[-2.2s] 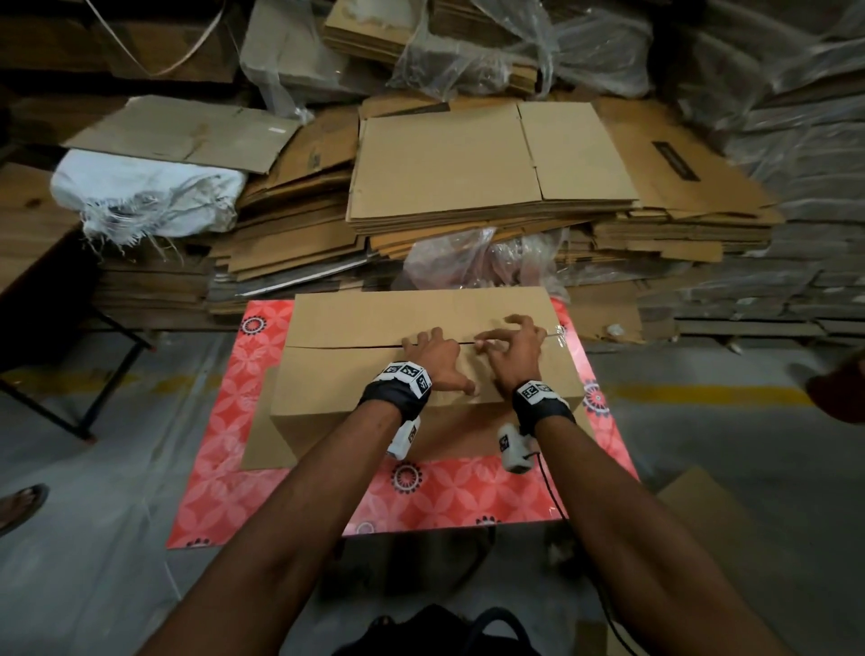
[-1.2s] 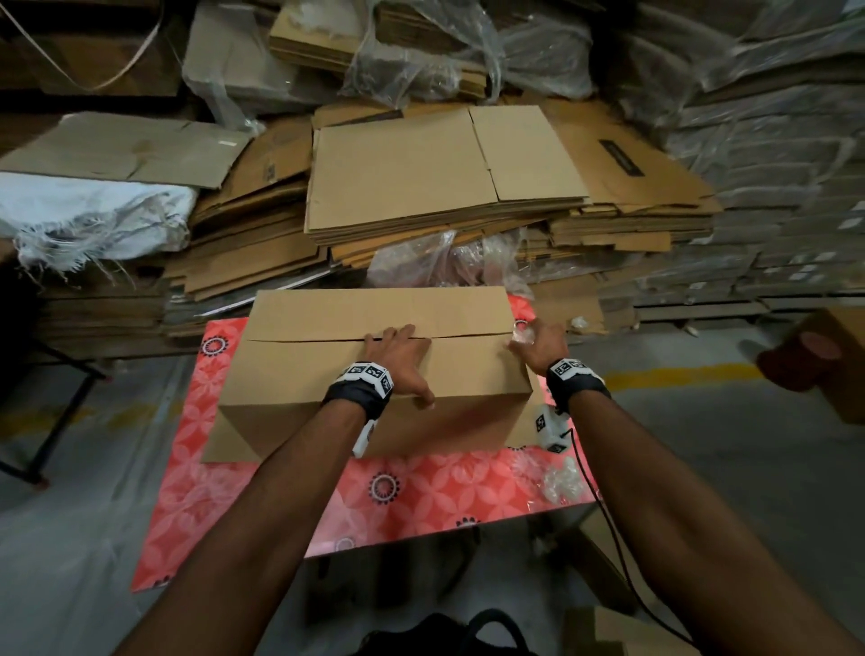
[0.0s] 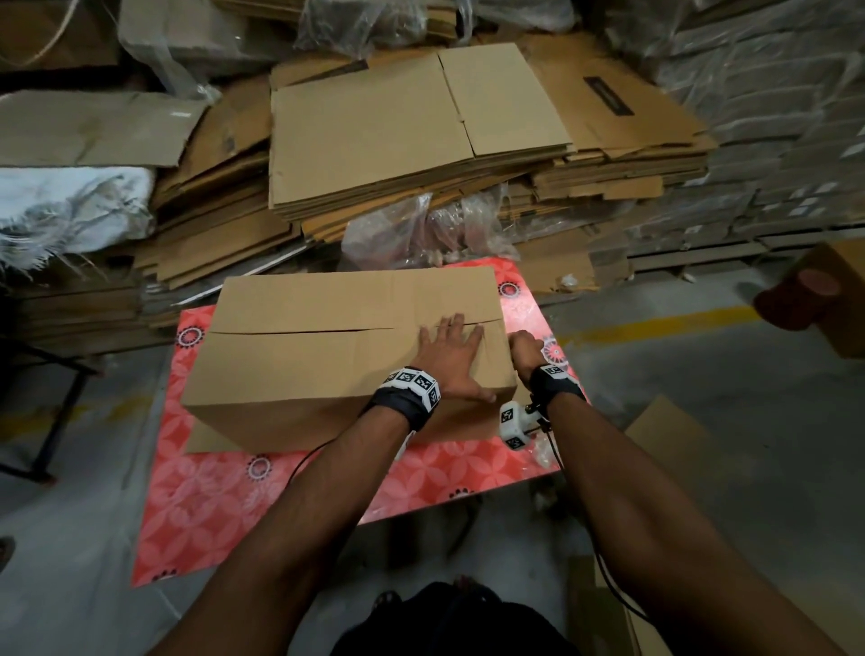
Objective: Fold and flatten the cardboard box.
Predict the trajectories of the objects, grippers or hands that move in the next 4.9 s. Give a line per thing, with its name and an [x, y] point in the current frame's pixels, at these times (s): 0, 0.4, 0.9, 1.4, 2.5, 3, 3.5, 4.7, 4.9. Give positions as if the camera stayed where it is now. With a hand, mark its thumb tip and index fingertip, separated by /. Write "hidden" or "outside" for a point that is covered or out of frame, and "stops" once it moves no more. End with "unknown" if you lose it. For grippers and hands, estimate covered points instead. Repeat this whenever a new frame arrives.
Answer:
brown cardboard box: [349, 352] [349, 352] [348, 351] [344, 353] [348, 357] [322, 342] [303, 329] [293, 335] [277, 346]
strip of clear tape: hidden hidden [561, 377] [551, 441] hidden hidden hidden hidden hidden
left hand: [494, 400]/[476, 324] [495, 396]/[476, 324] [494, 386]/[476, 316] [494, 389]/[474, 316] [468, 395]/[475, 320] [381, 398]/[433, 345] [323, 384]/[338, 333] [332, 339]/[302, 348] [278, 388]/[262, 374]
right hand: [515, 352]/[502, 360] [520, 347]/[511, 346] [557, 366]/[569, 379] [543, 456]/[560, 433] [533, 389]/[523, 371] [466, 348]/[474, 331] [375, 354]/[390, 324] [371, 350]/[389, 313] [363, 351]/[387, 315]

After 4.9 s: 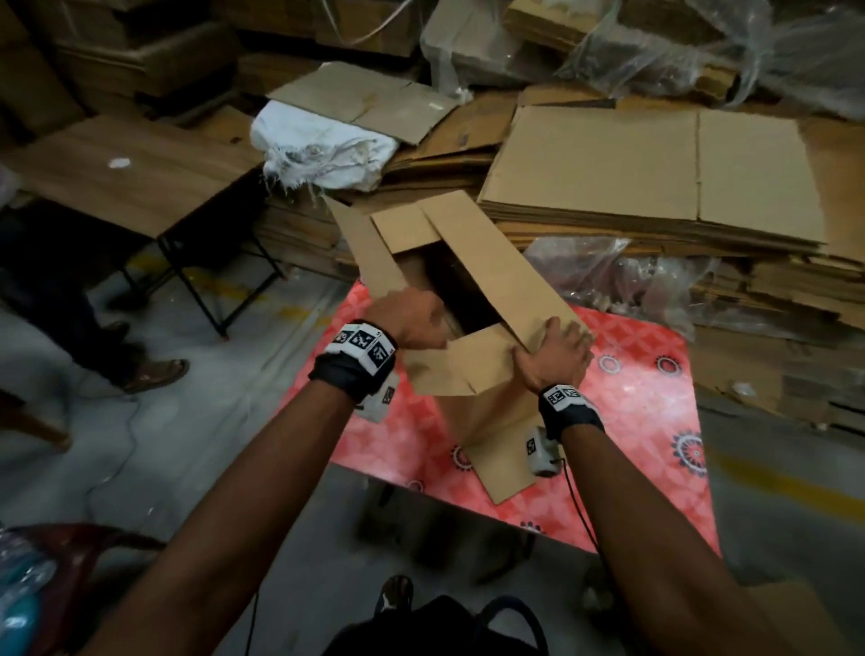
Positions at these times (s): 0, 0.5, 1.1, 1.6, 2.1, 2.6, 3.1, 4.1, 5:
brown cardboard box: [453, 311] [467, 315] [464, 313] [478, 313] [468, 314] [464, 315] [435, 301] [476, 307] [539, 328]
left hand: [444, 343]/[435, 327] [476, 376]/[436, 345] [481, 388]/[488, 359] [475, 388]/[485, 353] [484, 389]/[469, 348] [417, 363]/[425, 339] [470, 393]/[442, 348] [522, 390]/[507, 366] [515, 378]/[499, 369]
right hand: [514, 351]/[549, 330] [527, 353]/[556, 340] [580, 302]/[586, 300] [569, 350]/[600, 339] [569, 359]/[585, 354] [530, 379]/[527, 358] [451, 343]/[450, 340] [556, 394]/[594, 389] [540, 376]/[549, 370]

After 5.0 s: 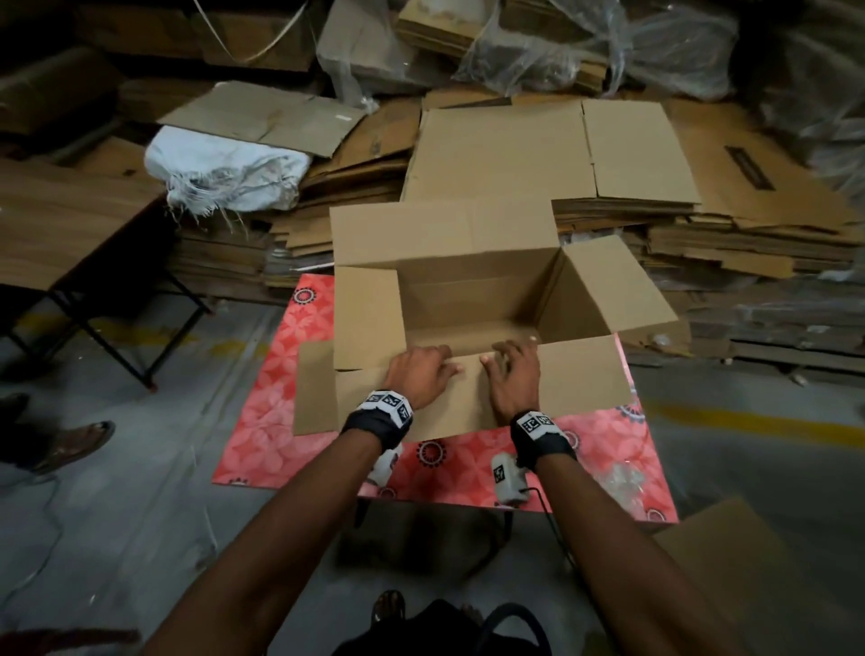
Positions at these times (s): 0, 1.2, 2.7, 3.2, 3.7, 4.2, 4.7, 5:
brown cardboard box: [476, 314] [464, 312] [437, 289] [457, 285] [454, 289] [446, 279] [458, 317] [461, 325]
left hand: [462, 365]/[446, 360] [301, 368]/[268, 353] [369, 336]/[297, 343] [378, 355]/[324, 353] [380, 366]/[335, 366] [360, 313]/[306, 290] [383, 286]/[366, 267] [386, 318]/[379, 285]
right hand: [485, 360]/[492, 353] [439, 365]/[443, 356] [486, 312]/[576, 336] [539, 317]/[589, 339] [530, 381]/[576, 357] [534, 308]/[585, 282] [536, 297]/[563, 278] [535, 321]/[559, 300]

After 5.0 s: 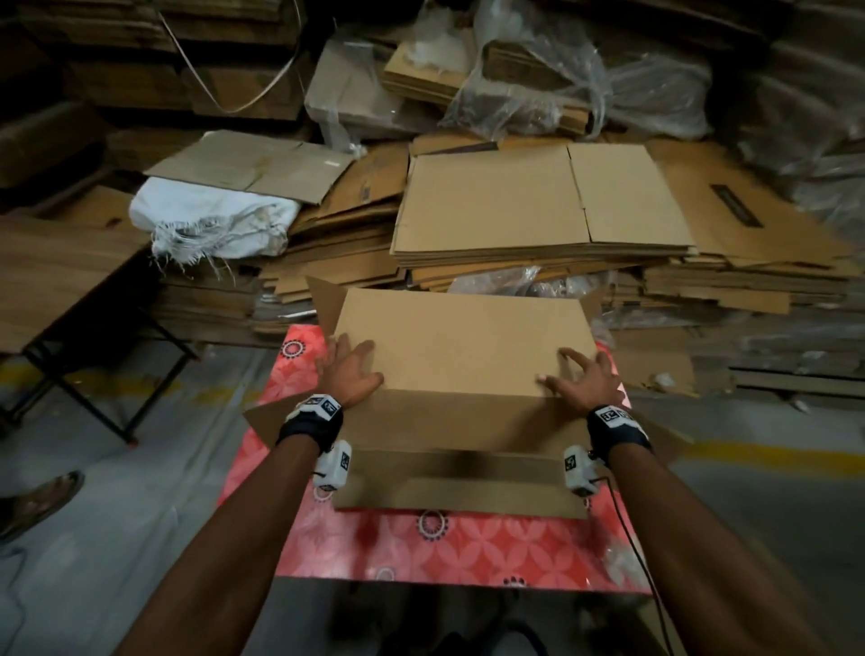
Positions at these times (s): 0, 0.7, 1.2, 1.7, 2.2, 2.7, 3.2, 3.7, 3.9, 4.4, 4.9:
brown cardboard box: [459, 385] [451, 389] [437, 386] [441, 377] [443, 366] [422, 360] [402, 357] [386, 351] [368, 362] [407, 406] [408, 420]
left hand: [379, 381]/[370, 344] [428, 460]/[454, 385] [426, 447]/[443, 387] [437, 444]/[448, 389] [398, 409]/[426, 363] [270, 382]/[228, 315] [259, 379]/[234, 340] [223, 352]/[245, 359] [174, 374]/[224, 374] [257, 481]/[217, 487] [387, 530]/[376, 483]
right hand: [538, 379]/[560, 355] [541, 378]/[558, 361] [524, 381]/[542, 360] [512, 394]/[516, 376] [503, 397]/[480, 370] [474, 392]/[448, 362] [462, 400]/[430, 366] [450, 402]/[420, 368] [428, 415]/[397, 384] [420, 492]/[401, 461] [416, 538]/[408, 485]

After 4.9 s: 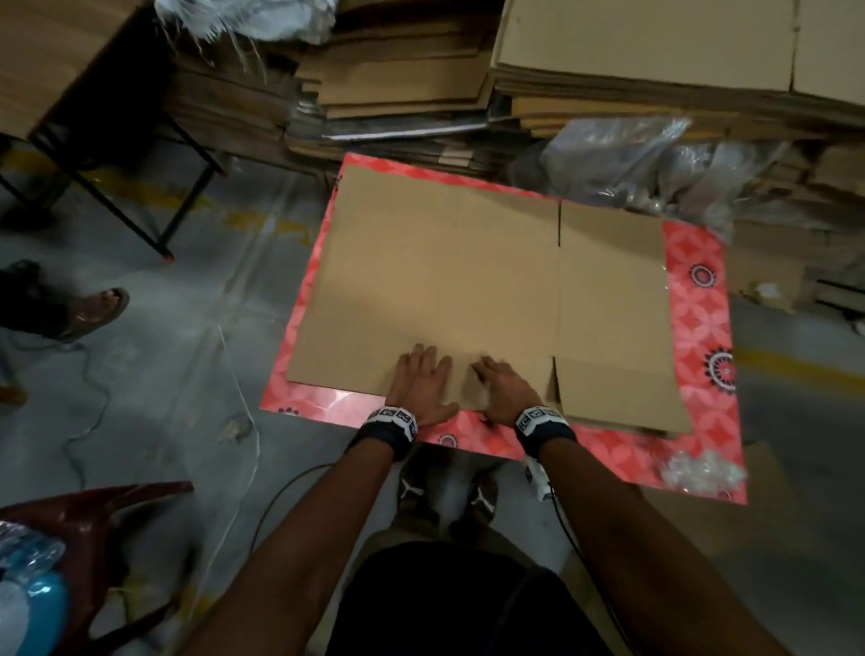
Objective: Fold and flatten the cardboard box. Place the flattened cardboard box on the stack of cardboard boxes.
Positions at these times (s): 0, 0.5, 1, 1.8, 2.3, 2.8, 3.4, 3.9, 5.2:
brown cardboard box: [487, 298] [490, 297] [512, 278] [560, 210] [582, 203] [608, 191] outside outside outside
left hand: [455, 405]/[445, 357] [460, 400]/[451, 365] [467, 346]/[463, 332] [437, 278]/[478, 179] [491, 187]/[504, 158] [507, 168]/[536, 129] outside outside outside
right hand: [480, 414]/[475, 363] [513, 412]/[503, 370] [551, 358]/[549, 341] [629, 224]/[615, 206] [676, 206]/[665, 188] [725, 176]/[737, 158] outside outside [825, 0]/outside

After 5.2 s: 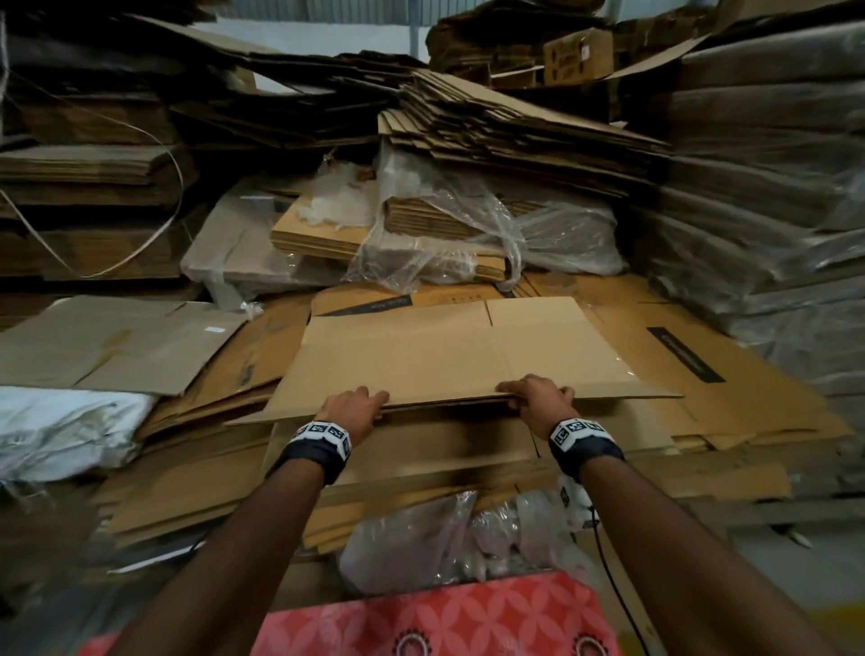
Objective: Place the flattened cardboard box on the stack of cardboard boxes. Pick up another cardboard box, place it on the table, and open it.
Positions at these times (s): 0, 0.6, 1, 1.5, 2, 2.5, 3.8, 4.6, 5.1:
brown cardboard box: [453, 354] [457, 385] [458, 389] [459, 427] [459, 427] [459, 427] hidden hidden hidden
left hand: [368, 413]/[382, 393] [386, 482]/[390, 449] [383, 491]/[386, 444] [413, 496]/[409, 461] outside unknown
right hand: [517, 398]/[498, 385] [527, 453]/[504, 427] [532, 464]/[511, 428] [548, 478]/[541, 446] outside unknown

